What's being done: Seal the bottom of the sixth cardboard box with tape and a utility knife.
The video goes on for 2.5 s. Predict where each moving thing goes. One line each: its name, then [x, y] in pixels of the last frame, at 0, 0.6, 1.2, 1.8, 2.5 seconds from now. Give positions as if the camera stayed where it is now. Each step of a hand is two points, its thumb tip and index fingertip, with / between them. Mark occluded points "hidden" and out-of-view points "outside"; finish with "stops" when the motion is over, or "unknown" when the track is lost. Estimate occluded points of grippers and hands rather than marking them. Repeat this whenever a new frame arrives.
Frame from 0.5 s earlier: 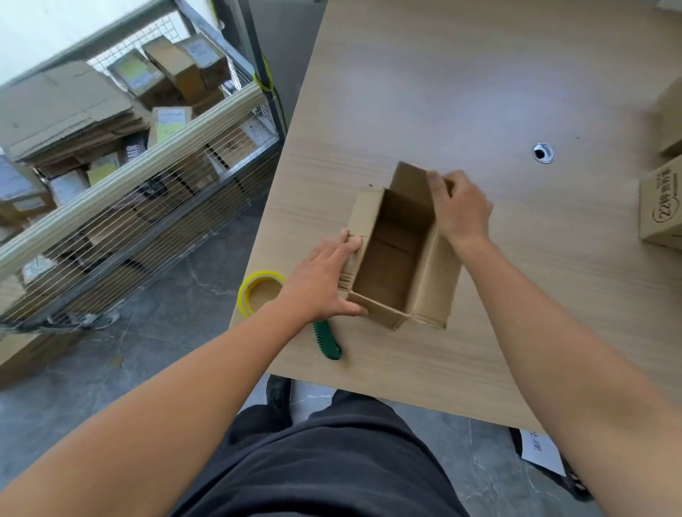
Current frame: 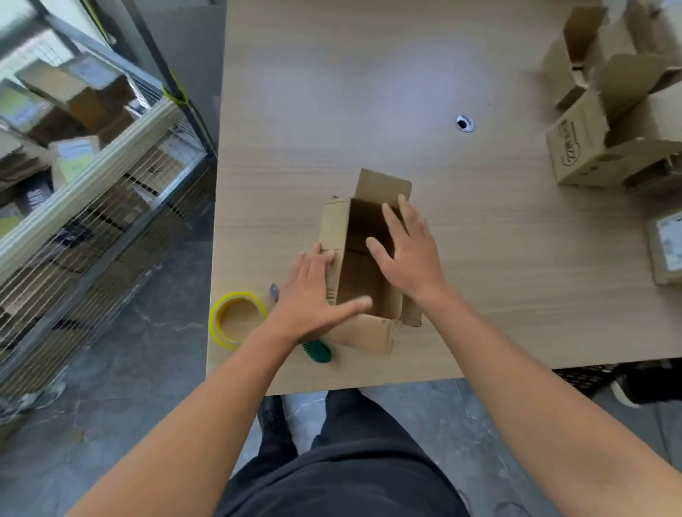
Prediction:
open brown cardboard box: [368, 259] [374, 259] [389, 305] [610, 381] outside
left hand: [366, 302]/[332, 250] [352, 270]/[320, 232] [353, 307]/[355, 300] [557, 378]/[563, 368] [653, 228]/[660, 225]
right hand: [371, 239]/[388, 207] [403, 244]/[425, 215] [413, 366]/[441, 331] [656, 469]/[676, 440] outside

